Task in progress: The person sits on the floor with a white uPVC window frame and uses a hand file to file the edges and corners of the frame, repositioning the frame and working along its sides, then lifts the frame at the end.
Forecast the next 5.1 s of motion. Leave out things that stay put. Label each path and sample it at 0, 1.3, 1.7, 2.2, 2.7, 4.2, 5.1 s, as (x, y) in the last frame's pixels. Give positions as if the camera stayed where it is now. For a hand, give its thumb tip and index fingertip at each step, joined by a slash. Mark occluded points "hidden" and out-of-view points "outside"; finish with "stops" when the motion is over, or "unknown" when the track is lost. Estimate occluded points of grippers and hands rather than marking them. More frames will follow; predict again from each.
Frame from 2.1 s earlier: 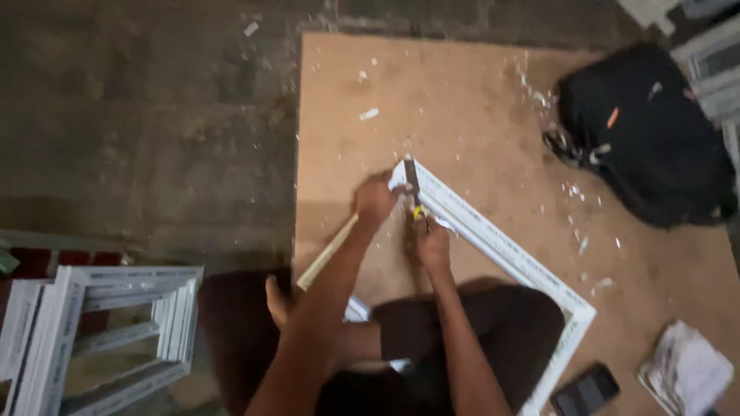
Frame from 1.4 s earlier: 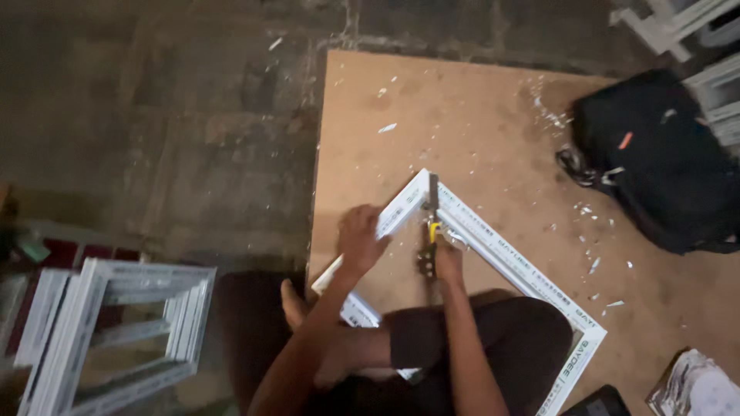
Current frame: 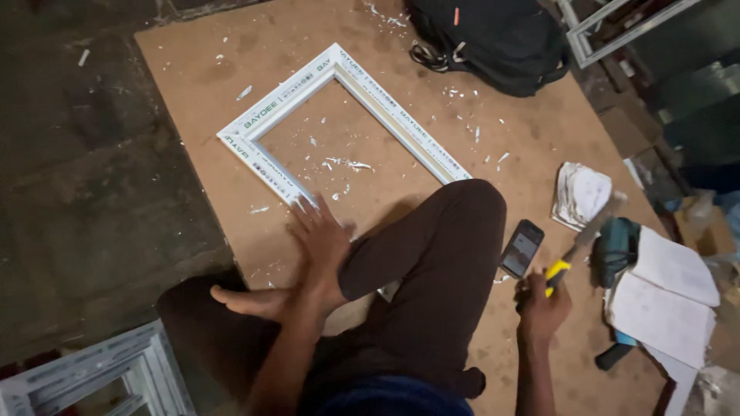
white uPVC window frame: (358, 173) (332, 131) (300, 161) (303, 165) (344, 153) (409, 186) (429, 207)
flat hand file with yellow and black handle: (569, 254) (481, 263) (447, 243) (403, 238) (388, 233) (396, 242) (394, 228)
left hand: (354, 222)/(313, 190) (328, 222)/(320, 222) (253, 196)/(200, 179) (227, 208)/(191, 210) (326, 240)/(313, 217) (353, 192)/(344, 199) (343, 203)/(342, 220)
right hand: (539, 270)/(533, 276) (456, 280)/(460, 292) (431, 271)/(435, 277) (394, 268)/(396, 278) (378, 266)/(381, 271) (393, 273)/(389, 274) (408, 256)/(407, 247)

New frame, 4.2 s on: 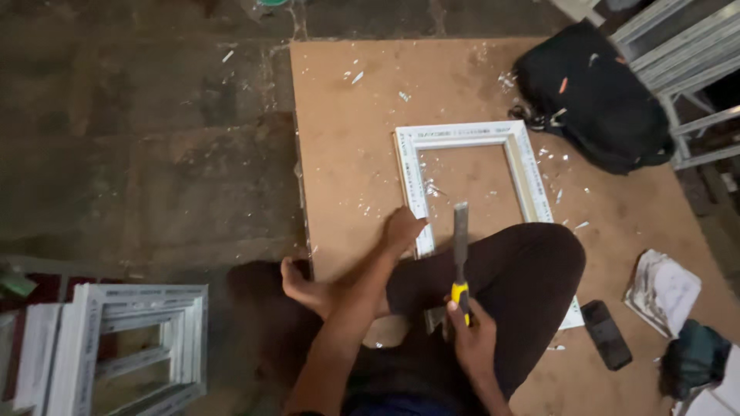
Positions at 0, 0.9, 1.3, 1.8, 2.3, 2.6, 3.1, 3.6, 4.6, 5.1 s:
white uPVC window frame: (483, 229) (497, 254) (482, 254) (476, 247) (478, 252) stops
flat hand file with yellow and black handle: (460, 275) (463, 261) (446, 232) (431, 225) (434, 214) (395, 199) (442, 208) (405, 175) (382, 192) (450, 194)
left hand: (428, 220)/(416, 224) (414, 227)/(407, 244) (398, 231)/(386, 241) (407, 237)/(398, 217) (412, 255)/(403, 246) (391, 234)/(384, 232) (412, 248)/(405, 231) (346, 268)/(341, 252) (342, 266)/(341, 257) (361, 220)/(361, 208)
right hand: (451, 303)/(445, 304) (471, 291)/(471, 283) (470, 248)/(465, 242) (454, 227)/(453, 218) (414, 243)/(424, 243) (447, 210)/(449, 220) (412, 239)/(410, 235) (384, 204)/(390, 205) (373, 213)/(377, 210) (425, 212)/(427, 208)

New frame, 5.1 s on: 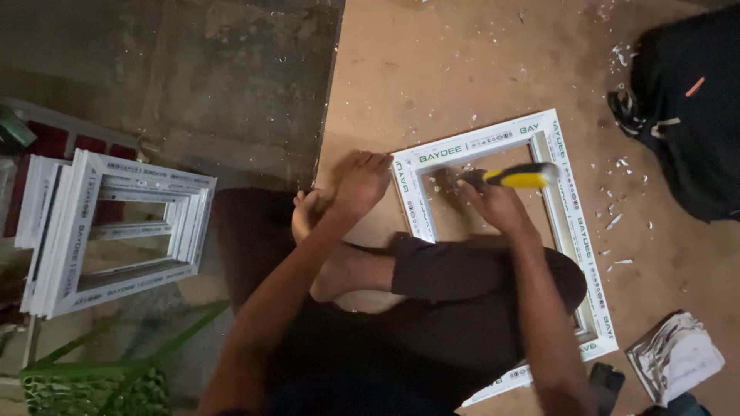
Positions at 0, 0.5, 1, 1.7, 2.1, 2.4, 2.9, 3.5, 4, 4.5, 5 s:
flat hand file with yellow and black handle: (497, 178) (485, 182) (491, 182) (459, 130) (430, 115) (432, 117) (481, 145) (529, 182) (525, 180) (522, 178) (517, 176)
left hand: (387, 173)/(391, 159) (389, 166)/(391, 159) (398, 173)/(387, 170) (386, 152)/(386, 148) (366, 181)/(364, 171) (373, 177)/(372, 170) (397, 160)/(397, 151) (393, 160)/(394, 146) (395, 164)/(387, 156) (396, 154)/(390, 153) (429, 202)/(422, 199)
right hand: (460, 188)/(464, 184) (445, 183)/(452, 183) (448, 179)/(448, 171) (421, 152)/(425, 154) (400, 148)/(422, 154) (404, 151)/(423, 152) (456, 169)/(455, 163) (474, 167)/(474, 161) (472, 165)/(473, 158) (469, 165)/(472, 158) (465, 165)/(465, 158)

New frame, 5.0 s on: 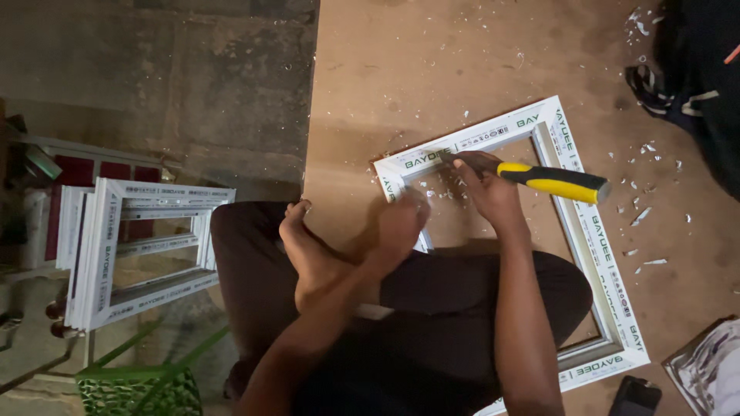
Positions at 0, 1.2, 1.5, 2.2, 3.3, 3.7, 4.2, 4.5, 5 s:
flat hand file with yellow and black handle: (518, 173) (465, 210) (468, 200) (466, 205) (471, 213) (468, 212) (460, 214) (458, 214) (438, 207)
left hand: (427, 205)/(421, 202) (422, 204)/(417, 181) (456, 222)/(455, 186) (455, 221)/(441, 180) (448, 221)/(456, 193) (447, 220)/(452, 192) (445, 218)/(441, 185) (445, 217)/(438, 181) (439, 217)/(418, 180)
right hand: (459, 165)/(461, 157) (485, 223)/(494, 219) (490, 214)/(495, 206) (485, 222)/(492, 208) (494, 228)/(503, 216) (491, 230)/(502, 219) (481, 232)/(493, 220) (477, 234)/(484, 214) (448, 220)/(454, 197)

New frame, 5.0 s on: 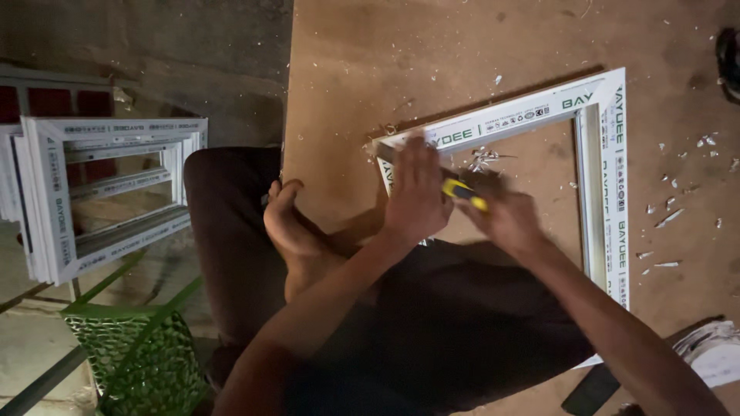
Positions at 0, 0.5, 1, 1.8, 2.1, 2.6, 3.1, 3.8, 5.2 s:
flat hand file with yellow and black handle: (445, 183) (472, 188) (475, 188) (464, 190) (453, 183) (413, 158) (483, 194) (480, 184) (460, 178)
left hand: (445, 193)/(425, 146) (445, 197)/(463, 162) (447, 190)/(462, 156) (448, 190)/(448, 149) (443, 191)/(440, 146) (429, 164)/(398, 118) (456, 195)/(475, 168) (457, 186)/(468, 158) (449, 183)/(471, 151)
right hand: (456, 199)/(466, 172) (494, 211)/(503, 186) (496, 209)/(507, 190) (485, 210)/(494, 181) (468, 204)/(479, 172) (429, 175)/(437, 160) (507, 210)/(520, 198) (503, 201)/(516, 192) (482, 195)/(497, 178)

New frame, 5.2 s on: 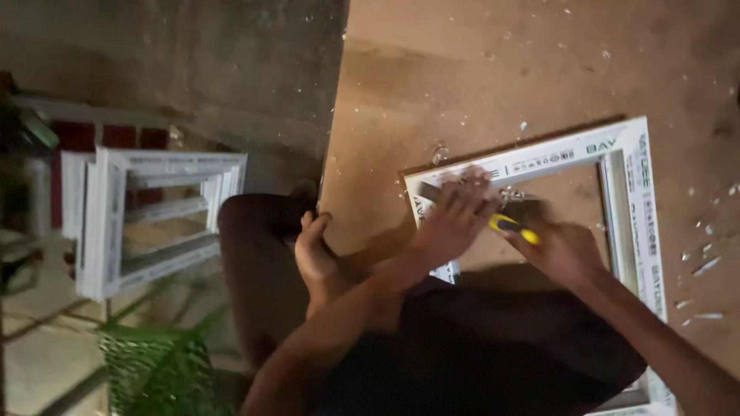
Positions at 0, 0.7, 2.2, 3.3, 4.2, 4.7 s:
white uPVC window frame: (549, 277) (543, 273) (543, 274) (542, 277) (545, 246) (539, 218)
flat hand file with yellow and black handle: (486, 218) (498, 229) (480, 228) (654, 231) (548, 402) (510, 351)
left hand: (474, 223)/(496, 193) (486, 230)/(499, 208) (475, 221)/(470, 184) (433, 200)/(410, 169) (473, 125)/(430, 115) (390, 192)/(367, 197)
right hand: (508, 235)/(523, 219) (518, 249)/(539, 240) (490, 246)/(505, 219) (643, 252)/(626, 263) outside/(497, 408) (490, 377)/(480, 386)

